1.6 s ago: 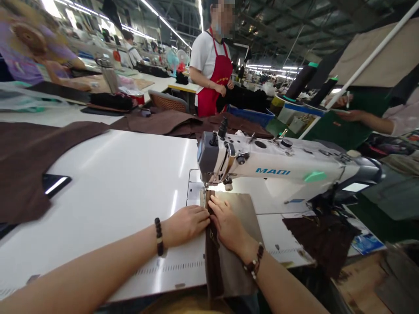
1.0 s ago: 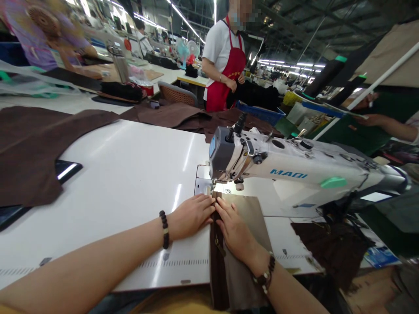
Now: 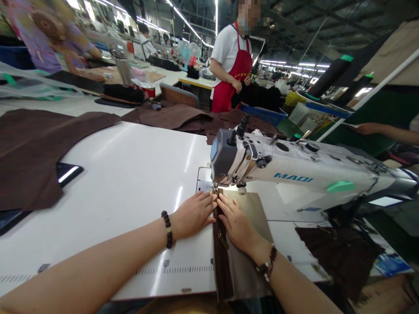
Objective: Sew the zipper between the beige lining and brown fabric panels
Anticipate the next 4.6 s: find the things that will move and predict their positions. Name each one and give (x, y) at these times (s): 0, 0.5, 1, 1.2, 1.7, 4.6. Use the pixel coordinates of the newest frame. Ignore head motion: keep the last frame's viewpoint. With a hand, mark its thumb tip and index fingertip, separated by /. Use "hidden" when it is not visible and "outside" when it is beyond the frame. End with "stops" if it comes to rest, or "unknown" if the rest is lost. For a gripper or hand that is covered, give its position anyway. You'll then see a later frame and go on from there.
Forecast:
beige lining with brown zipper: (242, 244) (242, 241) (243, 241) (243, 243) (243, 245) (237, 208)
left hand: (216, 219)/(218, 204) (216, 223)/(217, 213) (227, 308)/(227, 300) outside/(228, 305) (225, 312)/(227, 306) unknown
right hand: (223, 215)/(215, 200) (223, 214)/(216, 200) (222, 214)/(217, 202) (222, 215)/(216, 202) (222, 214)/(216, 201) (213, 213)/(212, 197)

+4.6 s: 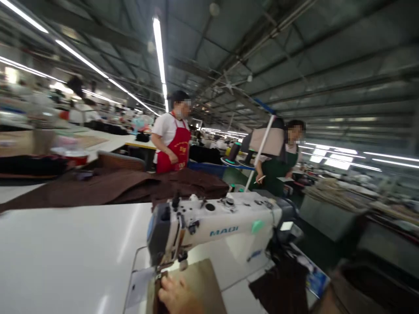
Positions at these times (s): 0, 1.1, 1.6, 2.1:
beige lining with brown zipper: (193, 295) hidden hidden outside

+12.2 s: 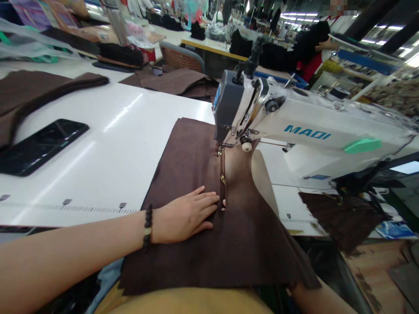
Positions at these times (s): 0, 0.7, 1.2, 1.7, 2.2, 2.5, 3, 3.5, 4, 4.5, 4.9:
beige lining with brown zipper: hidden hidden (260, 170) (262, 178) (262, 178) (260, 172) (258, 162) (255, 159) stops
brown fabric panel: (209, 209) (211, 210) (210, 209) (208, 207) (210, 203) (209, 193) (206, 176) (204, 163) (204, 161) (204, 163) (202, 158)
left hand: (213, 227)/(221, 208) (214, 232)/(222, 211) (214, 232)/(222, 212) (216, 234)/(224, 213) (217, 226)/(223, 209) (217, 214)/(222, 199) (216, 192)/(220, 183) (215, 177)/(220, 172) (214, 176)/(220, 171) (217, 184)/(222, 172) (217, 182)/(223, 170)

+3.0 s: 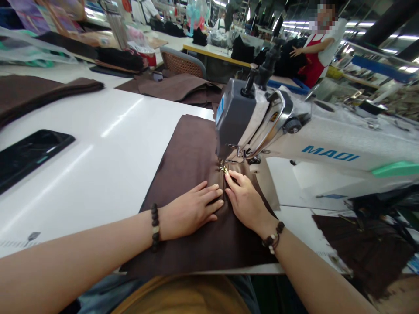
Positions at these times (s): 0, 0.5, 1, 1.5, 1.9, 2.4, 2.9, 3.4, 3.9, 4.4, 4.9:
beige lining with brown zipper: (267, 183) (264, 178) (266, 176) (266, 178) (267, 177) (266, 177) (266, 176) (266, 176) (265, 173) hidden hidden
brown fabric panel: (206, 196) (205, 180) (205, 178) (204, 180) (202, 175) (202, 174) (203, 179) (203, 178) (204, 166) (202, 161) (202, 160)
left hand: (217, 217)/(222, 205) (217, 199)/(223, 191) (216, 197)/(223, 190) (219, 205)/(225, 192) (219, 204)/(226, 190) (220, 203)/(227, 187) (221, 204)/(227, 187) (220, 204)/(226, 187) (221, 193)/(225, 179) (222, 186)/(224, 174) (222, 187)/(217, 179)
right hand: (229, 189)/(225, 174) (228, 177)/(223, 167) (229, 176)/(224, 167) (230, 178)/(223, 168) (229, 179)/(222, 167) (230, 178)/(221, 167) (229, 178)/(223, 168) (229, 177)/(223, 168) (229, 170)/(227, 175) (232, 171)/(227, 174) (233, 173)/(227, 175)

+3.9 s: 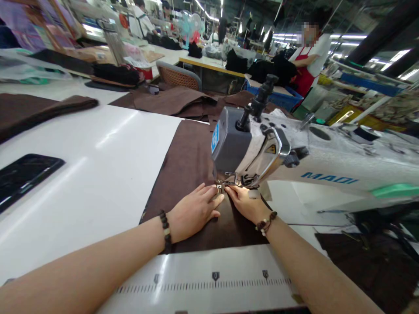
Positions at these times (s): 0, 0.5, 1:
left hand: (220, 214)/(224, 199) (221, 207)/(223, 193) (221, 208)/(216, 198)

